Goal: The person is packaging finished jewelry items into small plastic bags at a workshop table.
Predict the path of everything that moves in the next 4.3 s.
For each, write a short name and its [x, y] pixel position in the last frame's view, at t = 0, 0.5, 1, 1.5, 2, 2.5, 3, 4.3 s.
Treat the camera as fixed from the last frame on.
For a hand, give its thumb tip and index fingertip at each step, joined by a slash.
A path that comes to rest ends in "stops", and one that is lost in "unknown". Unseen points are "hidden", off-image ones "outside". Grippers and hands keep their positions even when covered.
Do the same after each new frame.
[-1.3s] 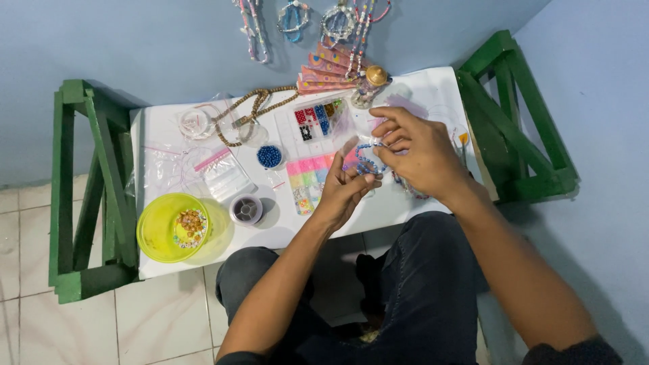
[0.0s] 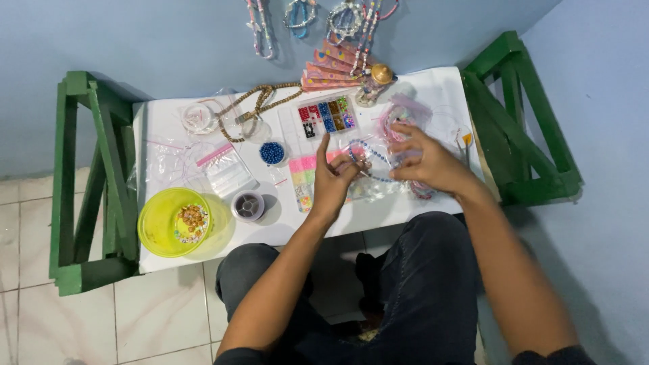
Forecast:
blue beaded bracelet: [371, 162] [368, 177] [376, 167] [369, 169] [357, 189] [353, 196] [354, 195] [358, 194]
left hand: [363, 166]/[325, 138] [365, 170]/[356, 139] [371, 179]/[361, 137] [357, 163]/[342, 136] [359, 177]/[354, 181] [359, 166]/[357, 165] [355, 158]/[354, 162] [358, 163]/[360, 160]
right hand: [398, 176]/[395, 126] [376, 171]/[377, 163] [387, 154]/[387, 143] [391, 158]/[393, 147] [377, 165]/[377, 165] [372, 168]/[372, 168] [378, 162]/[377, 166] [377, 163]/[377, 163]

